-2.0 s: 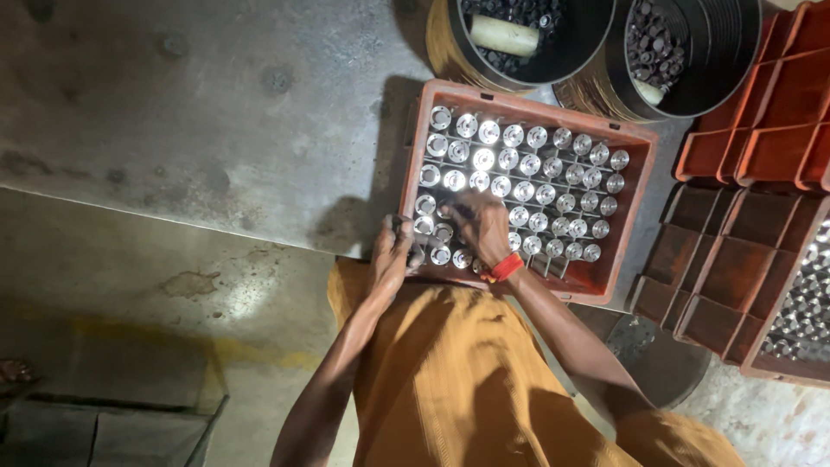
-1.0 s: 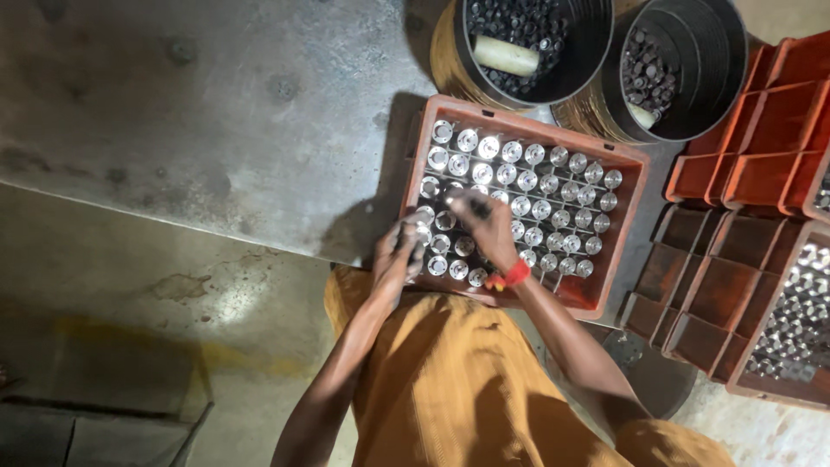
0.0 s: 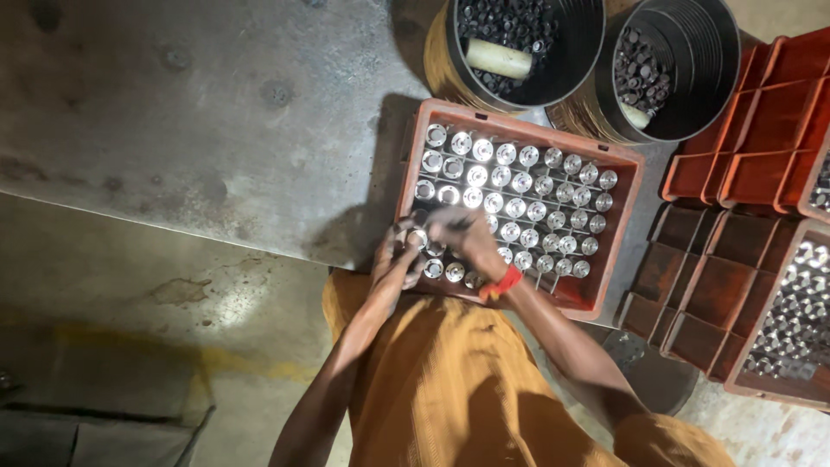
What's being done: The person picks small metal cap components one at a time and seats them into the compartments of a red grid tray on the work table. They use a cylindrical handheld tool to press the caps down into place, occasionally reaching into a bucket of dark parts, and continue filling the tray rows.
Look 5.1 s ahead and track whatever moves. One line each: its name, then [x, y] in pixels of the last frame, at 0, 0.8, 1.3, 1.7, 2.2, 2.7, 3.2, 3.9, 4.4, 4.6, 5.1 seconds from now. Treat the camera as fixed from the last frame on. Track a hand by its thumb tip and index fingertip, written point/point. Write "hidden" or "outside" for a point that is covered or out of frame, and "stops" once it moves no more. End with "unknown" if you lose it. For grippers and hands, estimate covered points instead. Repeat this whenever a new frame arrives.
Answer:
handful of small dark metal caps: hidden hidden hidden hidden [640, 72] [512, 252] [442, 270] [413, 277] [447, 276] [431, 276] [463, 286]
left hand: [416, 237]/[416, 222] [399, 227]/[356, 202] [390, 223]/[355, 201] [383, 221]/[362, 214] [374, 218]/[352, 208] [399, 233]/[382, 217] [429, 246]/[448, 249] [403, 248]/[414, 257] [444, 251]/[424, 237] [419, 252]/[429, 261] [467, 272]/[469, 260]
right hand: [432, 230]/[429, 218] [603, 104]/[603, 97] [569, 77]/[587, 44] [582, 70]/[598, 67] [678, 21]/[651, 21] [533, 218]/[516, 226] [434, 272]/[441, 273] [447, 271]/[452, 265] [457, 278]/[458, 264] [474, 275]/[474, 267] [491, 276]/[480, 262]

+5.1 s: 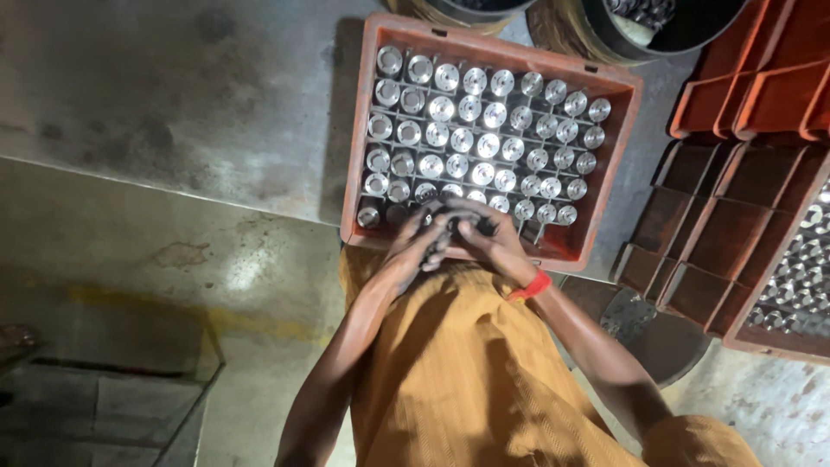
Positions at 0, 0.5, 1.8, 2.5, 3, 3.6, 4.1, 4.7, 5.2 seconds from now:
handful of small dark metal caps: [437, 237] [448, 256] [389, 228] [396, 221] [408, 216] [392, 210] [394, 218] [402, 227] [390, 217]
left hand: [440, 222]/[445, 210] [458, 247]/[465, 246] [383, 200]/[396, 198] [392, 200]/[409, 199] [418, 199]/[419, 185] [386, 178]/[411, 176] [386, 190]/[401, 191] [406, 203]/[432, 183] [386, 195]/[399, 200]
right hand: [466, 226]/[456, 211] [459, 253]/[453, 242] [438, 203]/[443, 196] [448, 177]/[453, 169] [421, 208]/[417, 196] [447, 136]/[457, 124] [455, 125]/[461, 118] [428, 221]/[420, 210] [468, 102]/[473, 87]

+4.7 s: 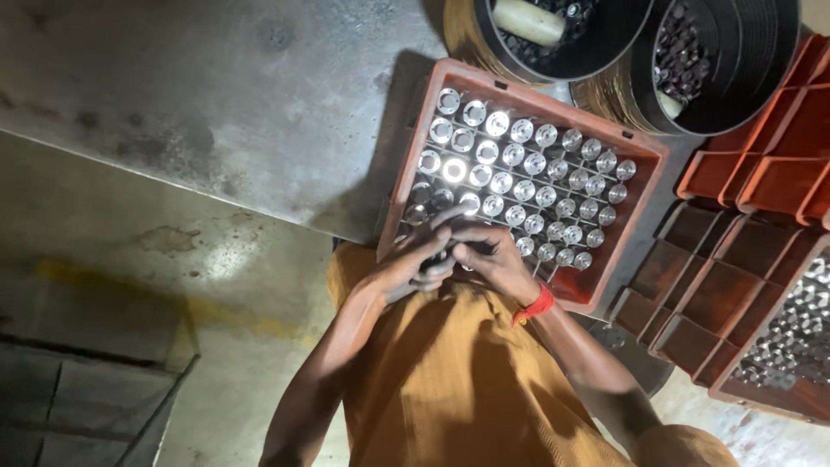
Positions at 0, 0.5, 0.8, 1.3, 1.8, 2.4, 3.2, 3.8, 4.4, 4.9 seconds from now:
handful of small dark metal caps: [433, 257] [417, 243] [420, 237] [423, 261] [425, 267] [433, 261] [422, 248] hidden hidden hidden
left hand: [442, 235]/[464, 217] [416, 222]/[427, 226] [416, 217]/[422, 215] [423, 227]/[434, 228] [425, 242]/[429, 239] [433, 236]/[439, 234] [437, 234]/[438, 229] [409, 182]/[366, 164] [405, 189]/[349, 159] [401, 181]/[346, 153]
right hand: [454, 251]/[446, 239] [501, 141]/[508, 127] [505, 167]/[500, 138] [465, 246]/[467, 227] [479, 224]/[487, 216] [497, 208]/[503, 202] [502, 180]/[506, 176] [682, 48]/[681, 60] unknown

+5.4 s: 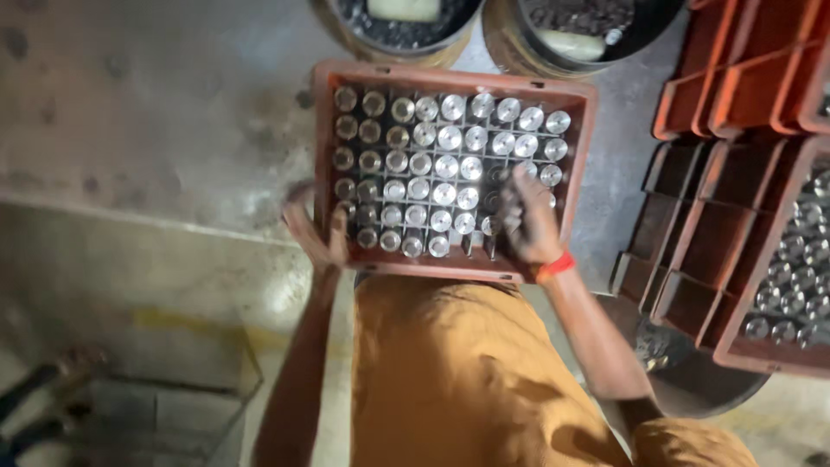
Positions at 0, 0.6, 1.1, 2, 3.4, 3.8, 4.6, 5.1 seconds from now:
handful of small dark metal caps: [514, 214] [409, 230] [374, 222] [379, 233] [427, 248] [406, 252] [435, 249] [454, 250]
left hand: [344, 207]/[316, 184] [405, 206]/[424, 208] [364, 197]/[377, 199] [374, 206]/[383, 212] [429, 235]/[437, 220] [403, 227]/[419, 227] [430, 224]/[449, 229] [460, 235]/[468, 219]
right hand: [522, 166]/[511, 179] [413, 204]/[416, 194] [451, 129]/[461, 123] [459, 116]/[464, 107] [447, 241]/[445, 222] [479, 231]/[483, 223] [499, 235]/[503, 227] [490, 236]/[491, 224]

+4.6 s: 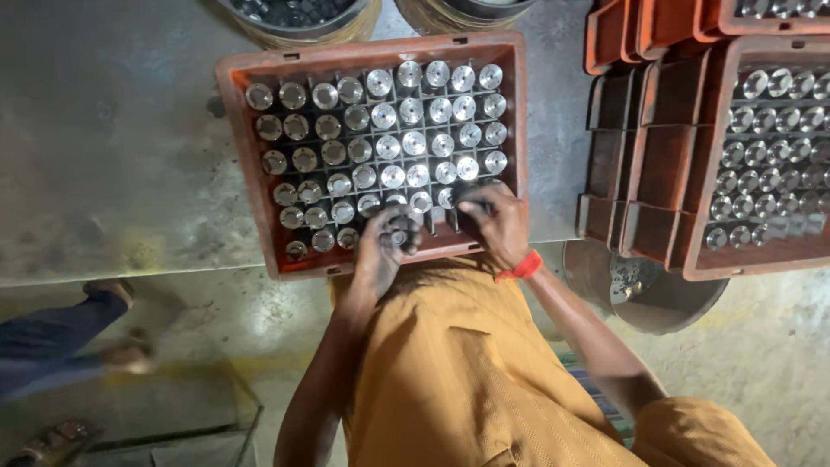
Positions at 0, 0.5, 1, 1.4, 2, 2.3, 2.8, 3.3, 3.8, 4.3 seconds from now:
handful of small dark metal caps: [399, 235] [418, 232] [409, 238] [434, 242] [419, 244] [414, 244] [411, 246] [362, 241] [358, 242] [367, 233]
left hand: [388, 211]/[408, 211] [420, 215]/[425, 197] [400, 211]/[415, 213] [435, 226]/[441, 206] [415, 223]/[424, 226] [410, 222]/[423, 226] [417, 231]/[424, 223] [357, 220]/[361, 213] [352, 222]/[359, 217] [366, 217]/[367, 196]
right hand: [459, 206]/[461, 196] [451, 209]/[449, 196] [481, 203]/[482, 195] [460, 218]/[453, 210] [502, 199]/[510, 185] [494, 188]/[543, 128] [424, 234]/[418, 222] [411, 166]/[420, 157] [410, 178]/[408, 167] [383, 225]/[380, 212]

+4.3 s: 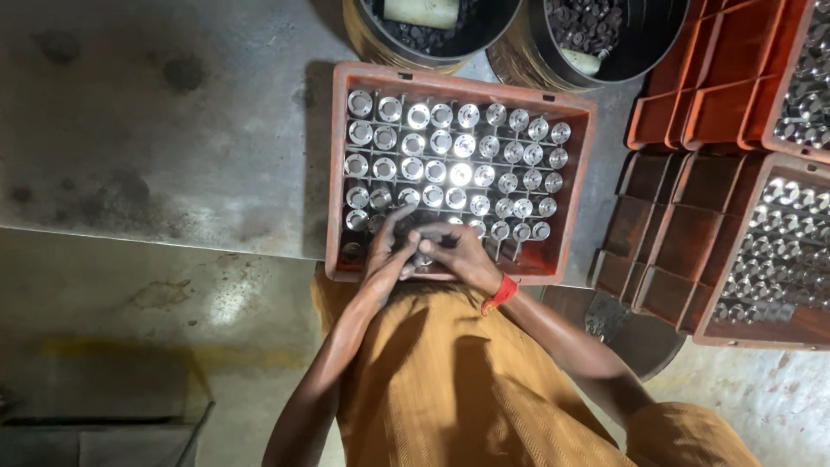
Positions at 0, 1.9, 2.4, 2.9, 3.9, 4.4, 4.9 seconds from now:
handful of small dark metal caps: [410, 246] [369, 231] [427, 246] [398, 240] [392, 242] [426, 255] [415, 244]
left hand: [415, 232]/[415, 212] [359, 209]/[368, 203] [418, 211]/[442, 206] [387, 209]/[402, 214] [387, 213]/[400, 216] [431, 230]/[436, 233] [419, 216]/[430, 215]

